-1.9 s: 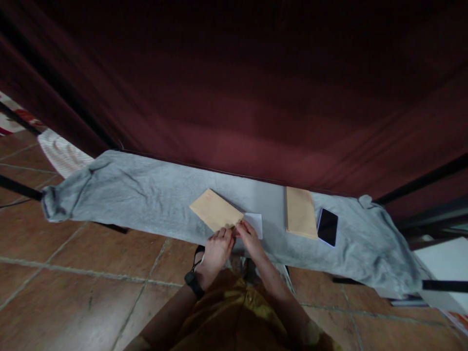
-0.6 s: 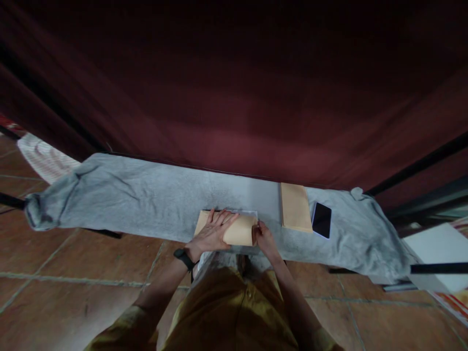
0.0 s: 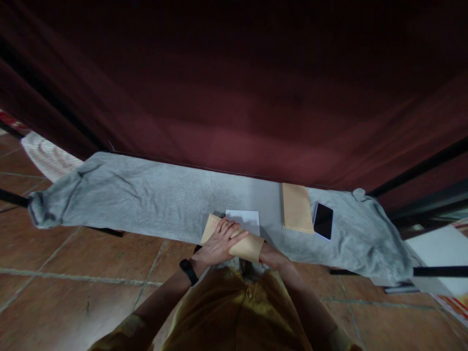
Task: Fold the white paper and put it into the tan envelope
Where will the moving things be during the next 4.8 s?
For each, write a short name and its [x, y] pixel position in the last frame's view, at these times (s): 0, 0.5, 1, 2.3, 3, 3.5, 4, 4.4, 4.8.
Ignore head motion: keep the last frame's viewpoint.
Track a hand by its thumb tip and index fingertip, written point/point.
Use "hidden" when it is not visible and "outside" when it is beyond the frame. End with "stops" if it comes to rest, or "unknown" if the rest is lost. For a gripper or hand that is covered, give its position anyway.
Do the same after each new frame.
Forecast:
tan envelope: [233, 240] [239, 252] [220, 236] [193, 229] [203, 232] [218, 231] [218, 231] [224, 222] [231, 212]
left hand: [232, 253]/[247, 232] [239, 270]/[256, 248] [218, 249]/[226, 222] [197, 243]/[199, 214] [205, 247]/[209, 216] [220, 250]/[227, 217] [222, 248]/[230, 218] [227, 238]/[231, 211] [233, 230]/[228, 224]

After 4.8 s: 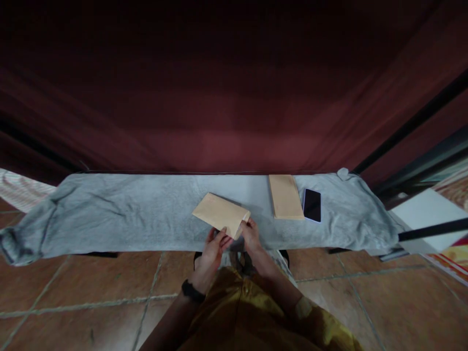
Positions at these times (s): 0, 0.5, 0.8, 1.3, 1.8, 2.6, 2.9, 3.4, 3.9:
tan envelope: [221, 214] [225, 206] [224, 207] [224, 207] [228, 204] [233, 200] [231, 200] [228, 207] [228, 207]
left hand: [224, 231]/[219, 226] [218, 223]/[217, 210] [224, 218]/[226, 205] [232, 206]/[231, 196] unknown
right hand: [240, 221]/[239, 221] [248, 222]/[244, 217] [243, 226]/[235, 220] [244, 226]/[237, 219] [241, 219]/[239, 214] [241, 217]/[239, 221] [244, 213]/[242, 208] [241, 233]/[233, 226] [239, 226]/[234, 227]

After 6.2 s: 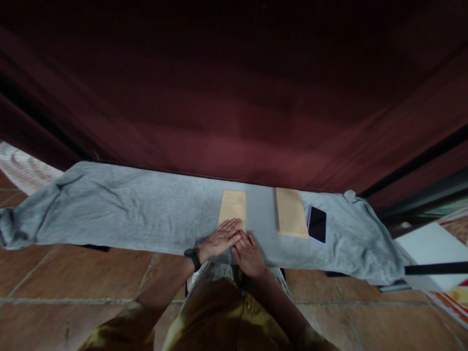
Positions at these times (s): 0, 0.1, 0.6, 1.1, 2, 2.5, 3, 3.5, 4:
left hand: [238, 239]/[242, 224] [238, 245]/[239, 226] [235, 260]/[238, 238] [236, 261]/[239, 239] [234, 259]/[238, 238] [230, 257]/[237, 236] [225, 252]/[223, 233] unknown
right hand: [234, 249]/[232, 238] [234, 249]/[232, 236] [239, 237]/[235, 226] [239, 209]/[238, 197] [234, 253]/[233, 236] [228, 257]/[233, 237] [234, 255]/[239, 237] [235, 248]/[238, 235] [241, 233]/[237, 236]

